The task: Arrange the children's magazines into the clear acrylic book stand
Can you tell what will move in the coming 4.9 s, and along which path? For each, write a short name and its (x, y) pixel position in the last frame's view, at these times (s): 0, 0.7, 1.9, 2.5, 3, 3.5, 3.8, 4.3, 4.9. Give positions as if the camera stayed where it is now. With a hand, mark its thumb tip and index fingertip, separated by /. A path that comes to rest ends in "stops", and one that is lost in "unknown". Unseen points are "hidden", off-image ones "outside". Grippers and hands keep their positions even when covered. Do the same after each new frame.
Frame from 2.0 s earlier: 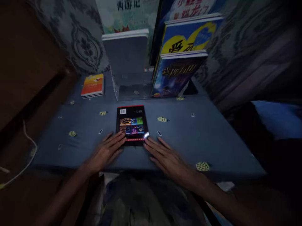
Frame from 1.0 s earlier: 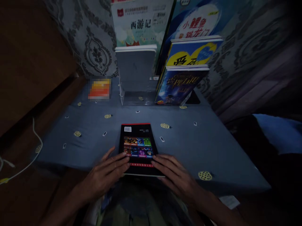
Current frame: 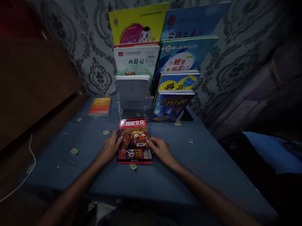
left hand: (122, 136)/(121, 132) (120, 136)/(122, 123) (124, 135)/(128, 129) (136, 132)/(140, 128) (142, 139)/(149, 135) (143, 152)/(152, 150) (142, 166)/(155, 165) (125, 132)/(131, 129) (122, 128)/(127, 123)
right hand: (145, 139)/(149, 148) (124, 142)/(118, 133) (147, 130)/(142, 124) (148, 131)/(142, 123) (149, 132)/(143, 123) (143, 132)/(142, 123) (141, 134)/(142, 123) (142, 134)/(140, 127) (121, 145)/(117, 142)

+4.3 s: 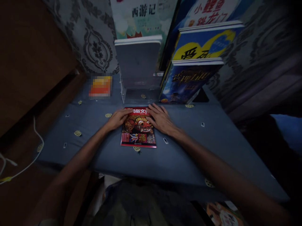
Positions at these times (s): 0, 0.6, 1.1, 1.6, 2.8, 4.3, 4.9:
red folk culture magazine with mask cover and black back: (139, 127) (139, 127) (139, 127) (139, 127) (140, 125) (136, 121) (140, 139)
left hand: (128, 115)/(135, 112) (124, 111)/(130, 106) (128, 114)/(132, 108) (128, 115)/(132, 109) (129, 109)/(128, 109) (114, 114)/(121, 117) (114, 131)/(123, 132)
right hand: (146, 117)/(145, 110) (124, 129)/(120, 125) (125, 153)/(118, 145) (143, 144)/(141, 128) (143, 115)/(143, 107) (155, 125)/(149, 119) (162, 149)/(152, 137)

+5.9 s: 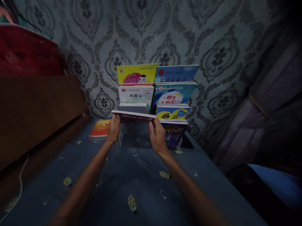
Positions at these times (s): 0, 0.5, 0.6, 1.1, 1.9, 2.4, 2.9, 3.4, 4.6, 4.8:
left hand: (118, 114)/(124, 115) (123, 112)/(125, 115) (123, 111)/(125, 113) (122, 115)/(122, 112) (123, 115)/(124, 103) (123, 114)/(125, 103) (123, 113)/(122, 106) (123, 114)/(122, 107) (122, 119)/(121, 114) (122, 119)/(117, 106)
right hand: (151, 122)/(145, 120) (146, 118)/(144, 116) (146, 118)/(144, 114) (141, 125)/(141, 119) (142, 128)/(141, 126) (141, 125)/(141, 118) (142, 119)/(145, 107) (141, 119)/(145, 108) (141, 125)/(142, 116) (140, 125)/(143, 116)

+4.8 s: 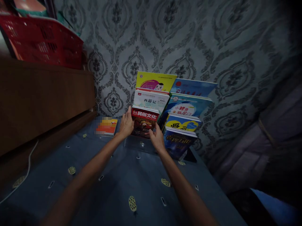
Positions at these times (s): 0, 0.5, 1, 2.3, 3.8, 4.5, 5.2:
orange and yellow children's book: (107, 126) (107, 126) (107, 126) (109, 130) (124, 176) (127, 181) (128, 184)
left hand: (132, 121)/(130, 107) (130, 121)/(130, 106) (113, 135)/(110, 129) (107, 138)/(109, 135) (120, 161)/(121, 150) (120, 164)/(123, 152) (136, 173)/(133, 169)
right hand: (149, 130)/(152, 121) (149, 131)/(154, 122) (137, 166)/(133, 158) (137, 166)/(132, 162) (135, 165)/(130, 161) (136, 163)/(137, 155) (150, 162)/(145, 159)

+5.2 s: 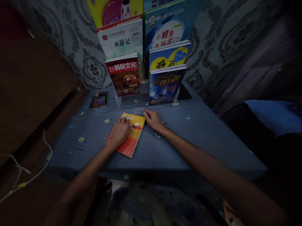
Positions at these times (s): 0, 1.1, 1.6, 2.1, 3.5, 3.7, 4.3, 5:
orange and yellow children's book: (127, 134) (124, 131) (125, 132) (127, 132) (125, 127) stops
left hand: (132, 125)/(130, 123) (140, 131)/(137, 130) (138, 128)/(136, 128) (139, 127)/(136, 131) (129, 142)/(130, 132) (128, 141)/(130, 133) (127, 139)/(131, 134) (124, 134)/(127, 125)
right hand: (143, 113)/(140, 112) (146, 106)/(141, 111) (146, 106)/(142, 111) (147, 106)/(142, 111) (132, 115)/(129, 112) (132, 122)/(128, 116) (133, 128)/(129, 123) (132, 140)/(128, 124)

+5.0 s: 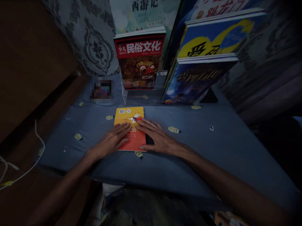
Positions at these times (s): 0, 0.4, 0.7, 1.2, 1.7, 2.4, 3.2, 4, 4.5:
orange and yellow children's book: (130, 128) (130, 128) (130, 128) (130, 128) (128, 129) (129, 131) (137, 173) (137, 122) (139, 120)
left hand: (128, 139)/(132, 128) (125, 116)/(126, 108) (125, 117)/(125, 109) (124, 117)/(124, 109) (118, 118)/(119, 110) (119, 135)/(118, 125) (124, 202)/(126, 178) (114, 98)/(130, 105) (119, 101)/(132, 105)
right hand: (138, 148)/(134, 126) (138, 147)/(133, 125) (131, 126)/(133, 111) (133, 132)/(137, 114) (132, 142)/(137, 120) (134, 145)/(136, 122) (157, 193)/(147, 176) (159, 98)/(143, 104) (159, 100)/(145, 103)

